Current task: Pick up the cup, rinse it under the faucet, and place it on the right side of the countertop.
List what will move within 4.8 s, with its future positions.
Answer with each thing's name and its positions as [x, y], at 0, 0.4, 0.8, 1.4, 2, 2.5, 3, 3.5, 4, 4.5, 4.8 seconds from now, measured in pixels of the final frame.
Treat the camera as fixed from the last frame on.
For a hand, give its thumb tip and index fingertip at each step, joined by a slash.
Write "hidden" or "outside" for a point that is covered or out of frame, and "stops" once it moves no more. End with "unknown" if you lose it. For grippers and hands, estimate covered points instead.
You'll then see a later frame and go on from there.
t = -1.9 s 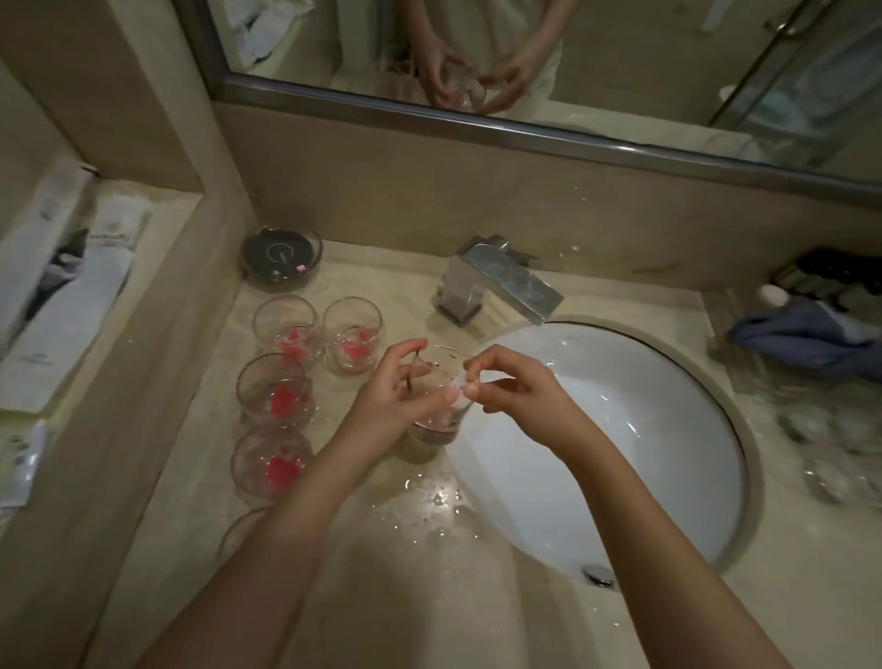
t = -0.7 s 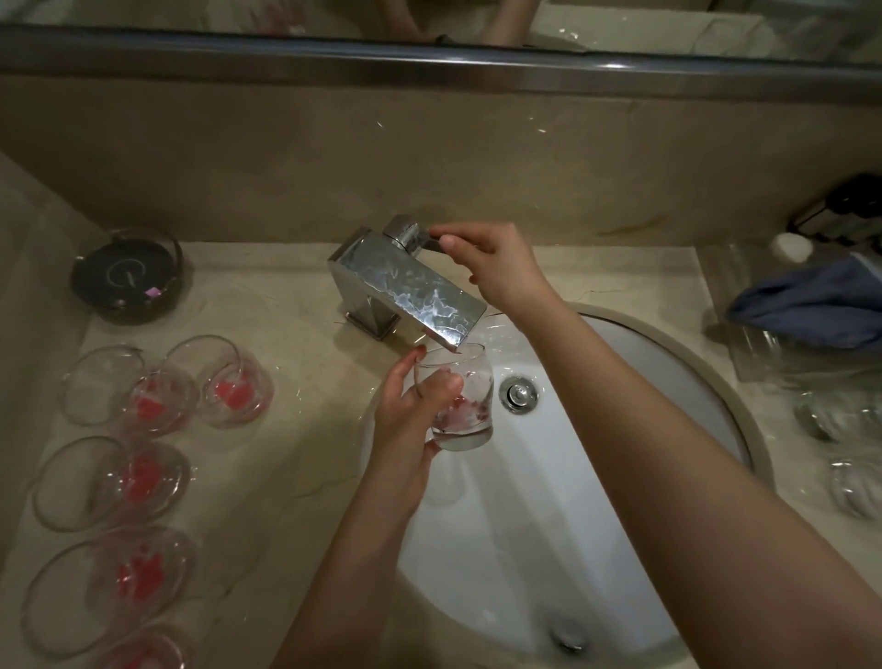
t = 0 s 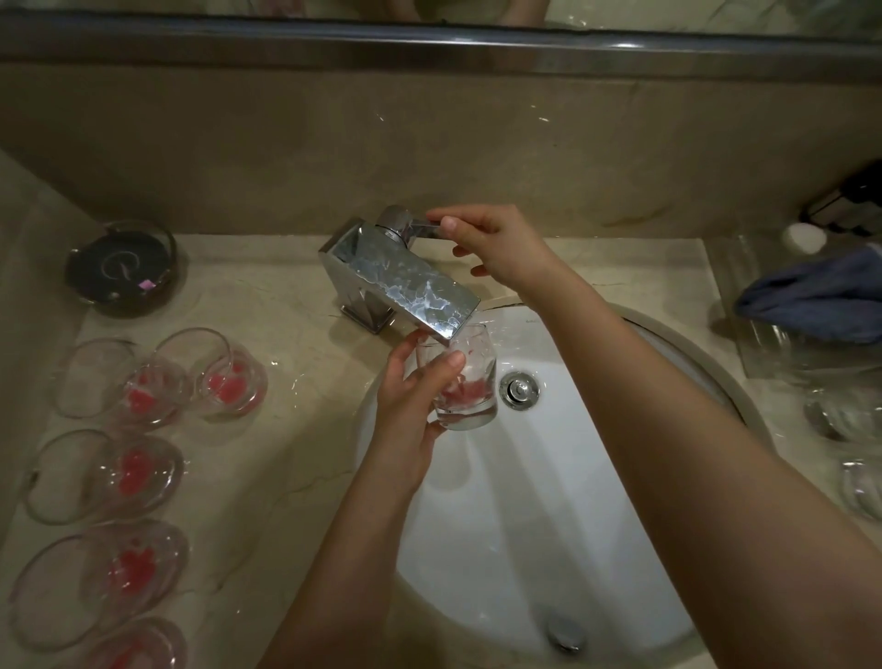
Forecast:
clear glass cup with red residue: [462, 379] [482, 378] [504, 351] [494, 366] [481, 368] [469, 369] [475, 358] [476, 365] [465, 355] [462, 372] [460, 381]
left hand: [464, 359]/[441, 330] [481, 367]/[461, 338] [479, 357]/[484, 354] [494, 361]/[507, 356] [481, 345]/[505, 352] [469, 325]/[481, 347] [484, 322]/[499, 341] [493, 333]/[501, 352] [472, 328]/[484, 341] [468, 336]/[466, 355] [461, 333]/[443, 363]
right hand: [446, 221]/[434, 213] [506, 352]/[457, 406] [534, 327]/[497, 338] [520, 334]/[484, 367] [498, 376]/[495, 349] [502, 342]/[488, 353] [500, 325]/[483, 339] [504, 331]/[491, 342] [489, 314]/[474, 336] [481, 332]/[470, 350] [461, 360]/[456, 347]

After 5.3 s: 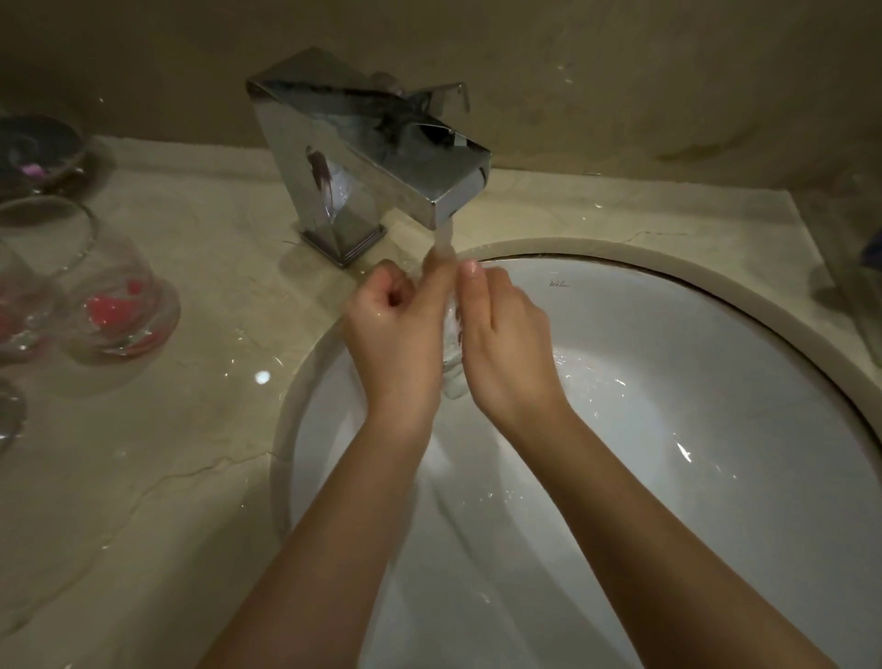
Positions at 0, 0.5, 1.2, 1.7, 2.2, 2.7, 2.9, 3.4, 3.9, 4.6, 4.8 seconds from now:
clear glass cup with red residue: [453, 338] [456, 336] [457, 319] [461, 333] [460, 333] [466, 333] [463, 324] [466, 323] [473, 367] [444, 335] [433, 340]
left hand: [452, 247]/[417, 310] [425, 250]/[406, 278] [437, 240]/[443, 251] [461, 260]/[444, 263] [458, 266]/[439, 259] [472, 258]/[445, 258] [470, 250]/[454, 250] [468, 252]/[452, 254] [495, 326]/[457, 299] [488, 267]/[402, 257] [484, 277]/[392, 261]
right hand: [465, 258]/[448, 298] [467, 257]/[430, 302] [469, 234]/[412, 286] [476, 223]/[428, 296] [465, 248]/[416, 304] [465, 252]/[419, 298] [483, 254]/[422, 296] [480, 250]/[422, 296] [499, 286]/[427, 339] [465, 98]/[471, 78] [434, 91]/[440, 79]

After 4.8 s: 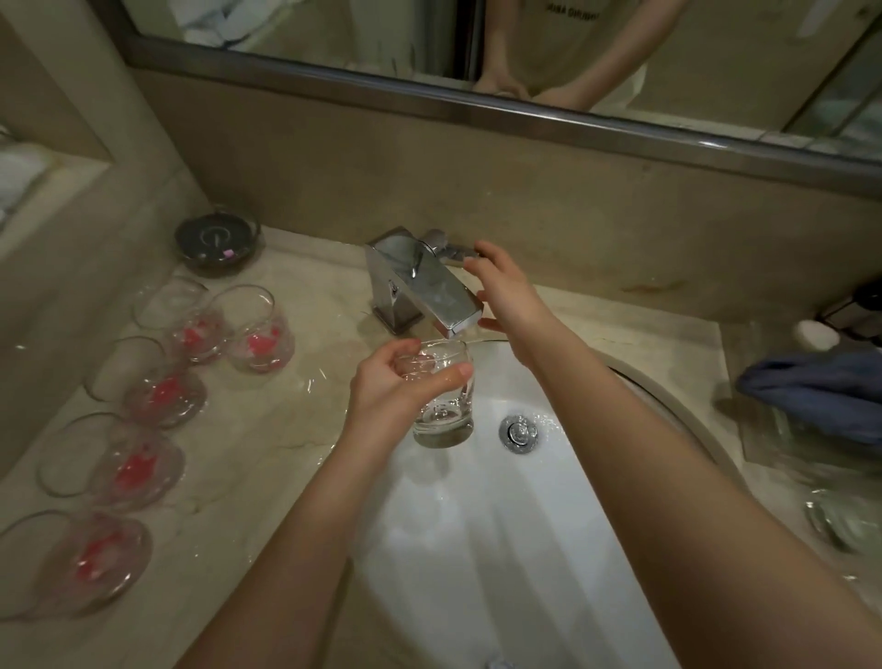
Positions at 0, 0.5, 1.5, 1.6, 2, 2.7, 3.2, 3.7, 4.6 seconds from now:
clear glass cup with red residue: [441, 395] [450, 438] [576, 542] [606, 549] [758, 610] outside outside outside outside
left hand: [469, 369]/[426, 343] [475, 391]/[453, 389] [648, 506]/[602, 511] [708, 544]/[649, 528] outside/[850, 587] outside outside outside outside
right hand: [463, 258]/[471, 240] [468, 368]/[455, 390] [644, 518]/[617, 536] [688, 545]/[654, 541] outside outside outside outside outside

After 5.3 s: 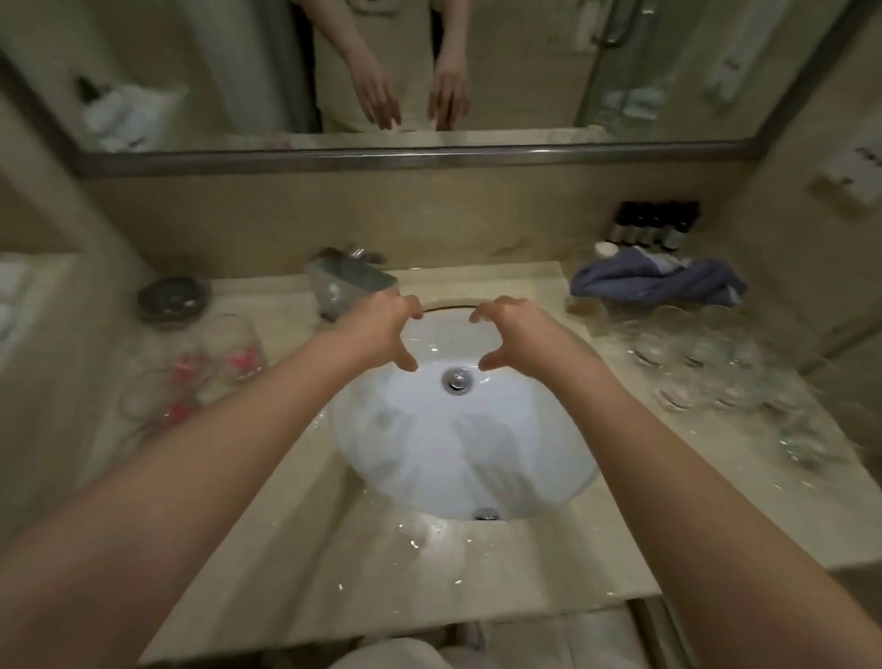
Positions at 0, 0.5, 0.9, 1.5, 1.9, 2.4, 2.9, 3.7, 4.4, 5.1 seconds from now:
clear glass cup with red residue: [234, 349] [234, 349] [234, 349] [243, 346] [279, 369] [361, 357] [394, 351] [405, 340] [407, 336] [418, 328]
left hand: [415, 368]/[416, 313] [226, 399]/[225, 347] [218, 386]/[214, 339] [226, 353]/[225, 337] [270, 381]/[265, 329] [371, 381]/[357, 331] [410, 361]/[386, 325] [422, 351]/[398, 320] [419, 345]/[400, 313] [418, 319]/[425, 314]
right hand: [483, 365]/[472, 317] [303, 391]/[293, 343] [264, 387]/[259, 344] [245, 361]/[247, 339] [282, 376]/[290, 361] [364, 355]/[370, 339] [407, 260]/[406, 254] [385, 245]/[377, 248] [424, 308]/[401, 335] [429, 295]/[415, 327]

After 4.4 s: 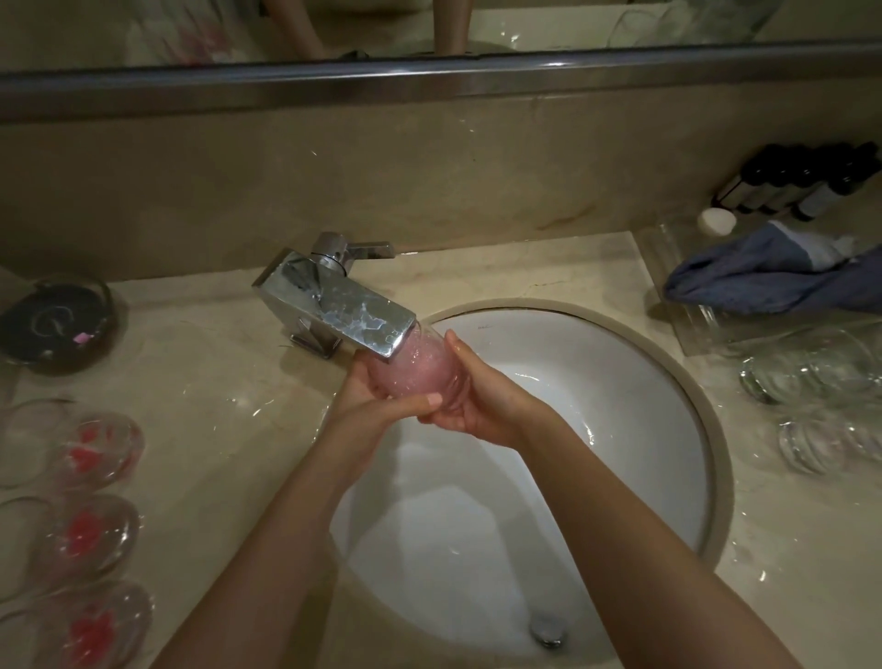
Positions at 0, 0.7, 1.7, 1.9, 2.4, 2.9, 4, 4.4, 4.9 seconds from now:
clear glass cup with red residue: [419, 367] [437, 357] [439, 353] [436, 361] [425, 370] [409, 385] [414, 395] [414, 394] [424, 404]
left hand: [444, 406]/[408, 339] [437, 358]/[447, 344] [439, 332]/[456, 338] [446, 335]/[461, 339] [444, 351]/[434, 337] [421, 352]/[424, 357] [431, 363]/[423, 380] [405, 346]/[382, 399] [413, 351]/[406, 378]
right hand: [444, 333]/[409, 368] [453, 316]/[432, 364] [455, 312]/[451, 349] [456, 326]/[450, 342] [446, 332]/[439, 350] [429, 356]/[414, 358] [430, 349]/[420, 375] [433, 362]/[423, 384] [429, 348]/[396, 400]

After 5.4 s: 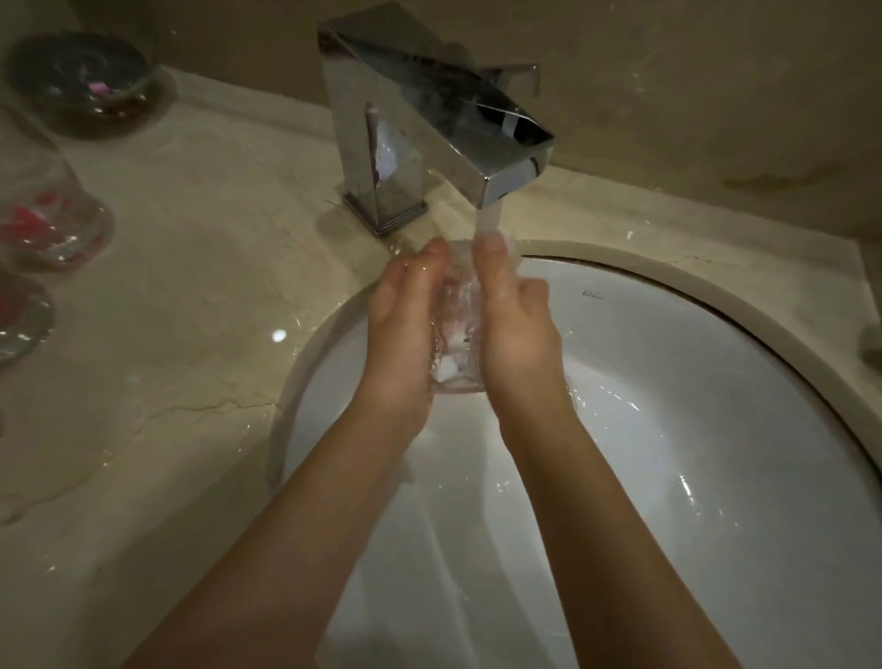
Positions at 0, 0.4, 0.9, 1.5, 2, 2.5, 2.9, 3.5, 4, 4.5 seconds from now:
clear glass cup with red residue: [462, 317] [465, 321] [470, 307] [471, 328] [471, 325] [485, 297] [472, 307] [478, 310] [471, 320] [486, 313]
left hand: [447, 243]/[465, 260] [456, 248]/[470, 270] [471, 231]/[473, 252] [480, 241]/[496, 271] [467, 231]/[495, 275] [490, 228]/[473, 242] [468, 235]/[472, 252] [466, 237]/[478, 257] [454, 254]/[472, 276] [475, 232]/[492, 268]
right hand: [464, 229]/[457, 287] [474, 235]/[462, 280] [485, 227]/[445, 270] [457, 237]/[464, 275] [438, 251]/[465, 291] [508, 226]/[462, 259] [492, 230]/[453, 270] [489, 228]/[437, 267] [497, 242]/[464, 296] [517, 231]/[446, 277]

